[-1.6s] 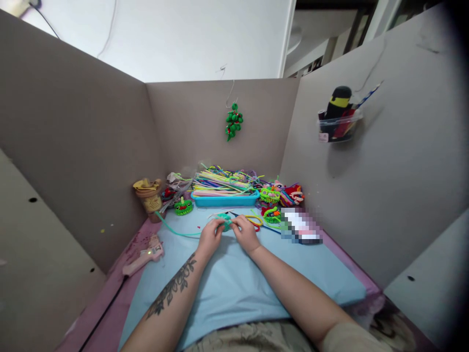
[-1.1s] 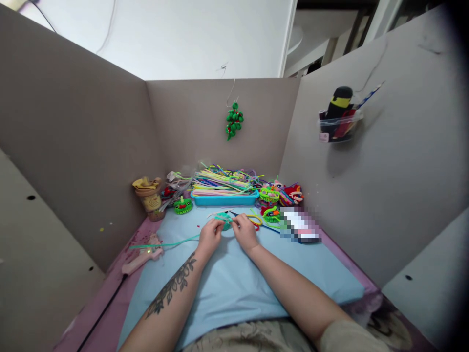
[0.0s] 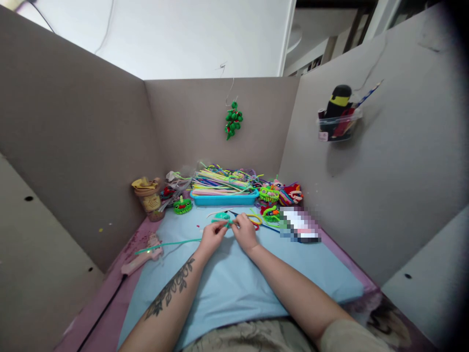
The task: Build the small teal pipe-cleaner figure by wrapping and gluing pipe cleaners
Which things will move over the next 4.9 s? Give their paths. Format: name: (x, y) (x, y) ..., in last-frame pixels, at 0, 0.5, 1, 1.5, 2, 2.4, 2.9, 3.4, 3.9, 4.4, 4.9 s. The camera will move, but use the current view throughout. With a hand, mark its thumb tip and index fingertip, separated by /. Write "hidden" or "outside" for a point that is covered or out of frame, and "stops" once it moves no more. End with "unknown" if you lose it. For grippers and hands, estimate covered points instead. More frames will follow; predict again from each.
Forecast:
right hand: (235, 222)/(234, 226) (232, 223)/(231, 229) (230, 225)/(226, 225) (231, 225)/(227, 227) (233, 221)/(229, 224) (231, 221)/(228, 222) (229, 223)/(229, 228) (227, 226)/(223, 223) (235, 219)/(232, 220) stops

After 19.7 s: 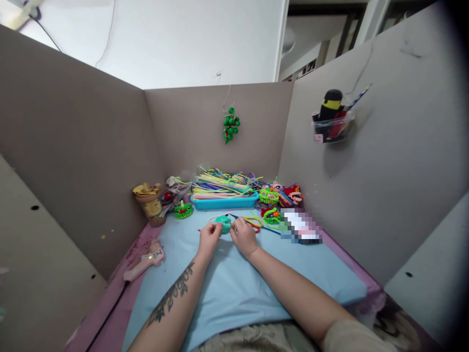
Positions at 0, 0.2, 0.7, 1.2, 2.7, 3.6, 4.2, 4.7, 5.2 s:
left hand: (222, 223)/(222, 231) (221, 223)/(221, 231) (220, 223)/(222, 225) (221, 225)/(221, 227) (220, 225)/(219, 224) (218, 223)/(218, 223) (219, 223)/(218, 221) (219, 223)/(218, 225) (217, 222)/(217, 225)

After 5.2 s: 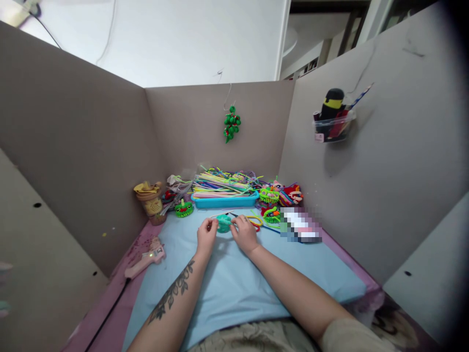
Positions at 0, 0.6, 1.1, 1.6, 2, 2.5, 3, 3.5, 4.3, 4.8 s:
left hand: (217, 220)/(217, 224) (217, 220)/(219, 226) (218, 221)/(218, 229) (219, 223)/(221, 223) (220, 224)/(222, 224) (221, 225)/(224, 225) (222, 225)/(225, 224) (221, 224)/(223, 225) (224, 225)/(225, 222) (225, 226)/(225, 225)

